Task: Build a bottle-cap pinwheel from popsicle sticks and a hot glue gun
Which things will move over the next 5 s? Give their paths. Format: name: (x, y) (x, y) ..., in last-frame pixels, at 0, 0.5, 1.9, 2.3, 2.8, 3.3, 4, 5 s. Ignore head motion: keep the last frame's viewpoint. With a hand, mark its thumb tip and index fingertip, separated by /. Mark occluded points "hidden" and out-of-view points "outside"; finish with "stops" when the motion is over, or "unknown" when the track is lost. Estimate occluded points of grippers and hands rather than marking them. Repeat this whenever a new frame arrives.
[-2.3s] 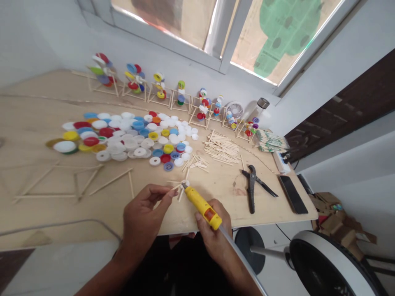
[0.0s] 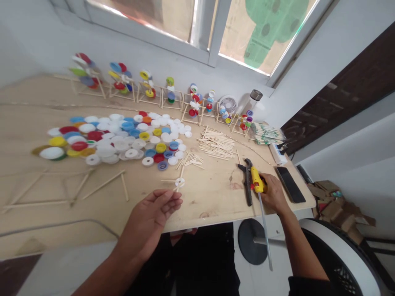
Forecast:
short wooden stick: (177, 188) (176, 190) (187, 182) (187, 183) (187, 183) (187, 183) (187, 183) hidden
left hand: (177, 191)/(169, 194) (180, 194)/(173, 197) (169, 184)/(176, 182) (167, 184)/(175, 183) (165, 184)/(174, 183) (165, 184)/(174, 184) (168, 186)/(176, 185) (167, 194)/(172, 191)
right hand: (260, 188)/(259, 176) (200, 197)/(195, 197) (193, 184)/(189, 187) (192, 183)/(187, 184) (192, 183)/(187, 184) (191, 184)/(187, 185) (193, 187)/(188, 187) (176, 198)/(175, 184)

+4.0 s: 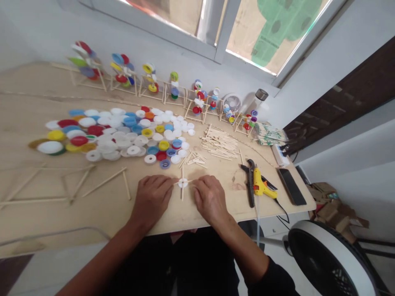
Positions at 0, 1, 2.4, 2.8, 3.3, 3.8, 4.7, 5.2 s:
left hand: (171, 186)/(179, 184) (170, 193)/(175, 190) (169, 191)/(174, 189) (175, 201)/(181, 195) (165, 195)/(170, 190) (166, 197)/(172, 195) (71, 198)/(80, 191) (67, 190)/(71, 185)
right hand: (196, 187)/(192, 187) (180, 197)/(178, 183) (191, 190)/(187, 177) (206, 202)/(203, 193) (207, 203)/(203, 195) stops

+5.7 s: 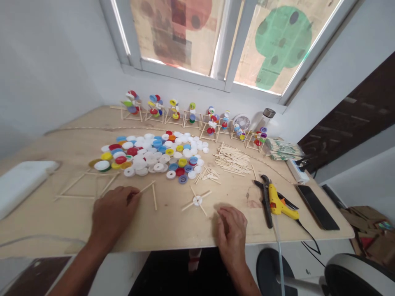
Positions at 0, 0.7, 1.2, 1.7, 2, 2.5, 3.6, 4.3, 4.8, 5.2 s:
yellow hot glue gun: (276, 201) (276, 201) (276, 201) (276, 201) (276, 201) (276, 201) (275, 198) (275, 199) (280, 193) (228, 207)
L-shaped wooden stick piece: (148, 187) (161, 187) stops
short wooden stick: hidden hidden hidden (212, 190) (212, 212) (211, 219) (186, 209) (195, 211) (197, 212) (199, 213)
left hand: (137, 192)/(138, 197) (152, 197)/(153, 194) (174, 202)/(175, 200) (197, 209)/(200, 201) (207, 225)/(214, 214) (201, 235)/(212, 227) (177, 214)/(179, 211) (186, 220)/(190, 215) (188, 218)/(193, 214) (190, 217)/(195, 214)
right hand: (223, 220)/(217, 214) (221, 192)/(217, 188) (220, 183)/(217, 184) (214, 195)/(212, 193) (207, 215)/(207, 208) (204, 228)/(206, 218) (281, 209)/(277, 202) (286, 211)/(280, 199) (271, 202)/(270, 196) (224, 214)/(219, 213)

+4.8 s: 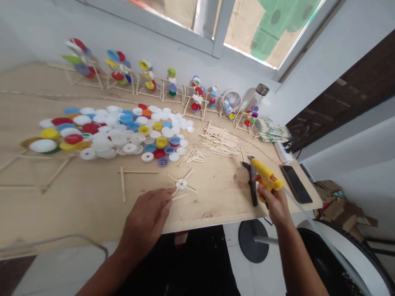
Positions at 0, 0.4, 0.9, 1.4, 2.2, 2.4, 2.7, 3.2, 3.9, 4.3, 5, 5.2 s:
yellow hot glue gun: (267, 175) (213, 189) (209, 186) (206, 204) (217, 189) (212, 186) (208, 186) (207, 194) (210, 205) (208, 207) (209, 205) (210, 203)
short wooden stick: (179, 197) (182, 198) (179, 195) (172, 192) (177, 191) (183, 193) (187, 198) (183, 196) (175, 196) stops
left hand: (168, 205)/(174, 200) (171, 203)/(178, 200) (167, 202)/(174, 197) (167, 192)/(167, 196) (172, 194)/(171, 196) (174, 199)/(174, 200) (179, 202)/(179, 201) (190, 197)/(191, 205) (179, 197)/(182, 198) (178, 196)/(175, 210) (179, 196)/(182, 199) (180, 195)/(184, 199)
right hand: (259, 184)/(257, 178) (209, 199)/(204, 197) (206, 196)/(202, 195) (202, 213)/(210, 220) (206, 199)/(206, 204) (200, 194)/(202, 197) (194, 195)/(197, 198) (188, 199)/(191, 202) (199, 213)/(212, 220) (199, 211)/(213, 220) (201, 208)/(213, 218) (201, 207)/(214, 216)

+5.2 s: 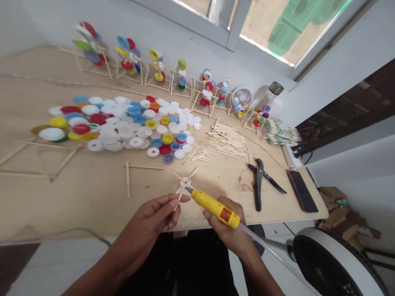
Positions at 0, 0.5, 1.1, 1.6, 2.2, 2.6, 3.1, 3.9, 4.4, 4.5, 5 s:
yellow hot glue gun: (215, 208) (257, 184) (267, 182) (264, 183) stops
short wooden stick: (179, 198) (181, 200) (186, 203) (189, 202) (189, 205) (188, 209) (204, 192) (194, 183) stops
left hand: (185, 198)/(188, 200) (184, 201)/(190, 201) (191, 205)/(195, 205) (192, 211)/(196, 204) (190, 213)/(194, 210) (188, 218)/(190, 216) (179, 209)/(178, 208) (175, 197)/(181, 190) stops
right hand: (205, 210)/(217, 221) (245, 188)/(244, 189) (271, 188)/(267, 183) (269, 193)/(267, 181) (206, 212)/(200, 211) (187, 211)/(187, 208) (200, 195)/(202, 196) (197, 185)/(195, 185) stops

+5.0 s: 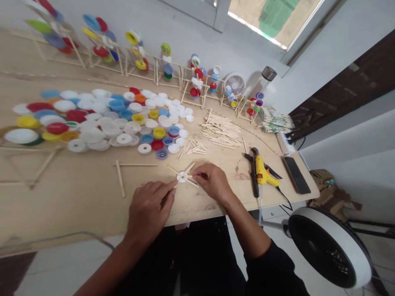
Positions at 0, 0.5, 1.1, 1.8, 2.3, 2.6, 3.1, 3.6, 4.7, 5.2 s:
short wooden stick: (190, 167) (190, 167) (190, 167) (190, 168) (190, 168) (191, 168) (191, 168) (188, 169) (184, 168) (182, 169)
left hand: (172, 192)/(178, 186) (172, 191)/(179, 187) (171, 191)/(178, 181) (181, 192)/(185, 177) (180, 191)/(185, 177) (180, 191)/(186, 177) (166, 191)/(173, 181) (168, 196)/(175, 187) (166, 192)/(172, 188) (168, 193)/(173, 191)
right hand: (194, 177)/(190, 178) (194, 177)/(189, 178) (195, 176)/(189, 177) (196, 176)/(192, 177) (196, 176)/(191, 177) (196, 176)/(192, 178) (213, 182)/(208, 180) (211, 163)/(206, 162) (204, 161)/(203, 163) (209, 165)/(209, 167)

